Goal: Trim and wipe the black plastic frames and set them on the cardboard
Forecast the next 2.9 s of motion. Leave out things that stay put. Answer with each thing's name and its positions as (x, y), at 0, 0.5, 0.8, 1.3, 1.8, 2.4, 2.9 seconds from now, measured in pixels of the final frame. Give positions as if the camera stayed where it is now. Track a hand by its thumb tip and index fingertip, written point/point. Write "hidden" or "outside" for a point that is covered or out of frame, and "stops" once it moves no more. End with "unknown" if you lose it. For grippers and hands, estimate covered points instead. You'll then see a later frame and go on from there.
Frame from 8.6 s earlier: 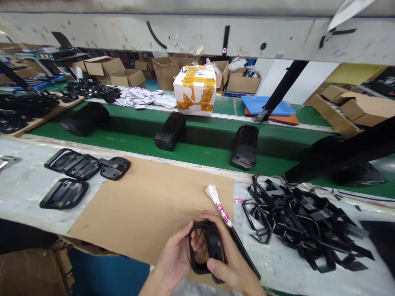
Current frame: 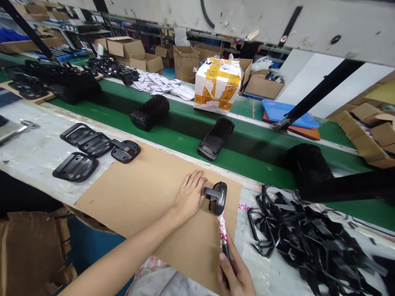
black plastic frame with handle: (215, 197) (216, 212) (216, 226) (217, 262) (221, 249) (222, 263) (219, 263)

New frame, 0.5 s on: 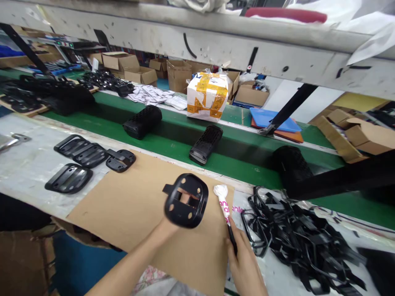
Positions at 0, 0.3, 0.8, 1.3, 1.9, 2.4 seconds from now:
black plastic frame with handle: (210, 216) (210, 228) (210, 262) (214, 249) (215, 262) (213, 264)
right hand: (228, 237)/(228, 217) (223, 236)/(216, 220) (216, 233)/(213, 225) (220, 222)/(217, 215) (214, 229)/(210, 222) (212, 229)/(206, 227)

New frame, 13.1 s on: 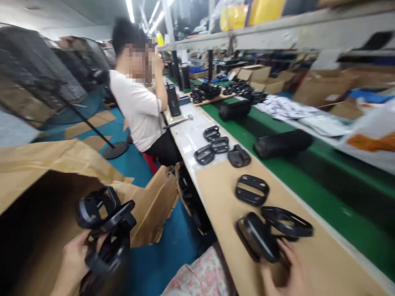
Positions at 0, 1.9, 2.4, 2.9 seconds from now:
bunch of black plastic frames: (106, 230) (242, 203) stops
black plastic frame with handle: (258, 238) outside (316, 283) outside
right hand: (265, 254)/(277, 239) outside unknown

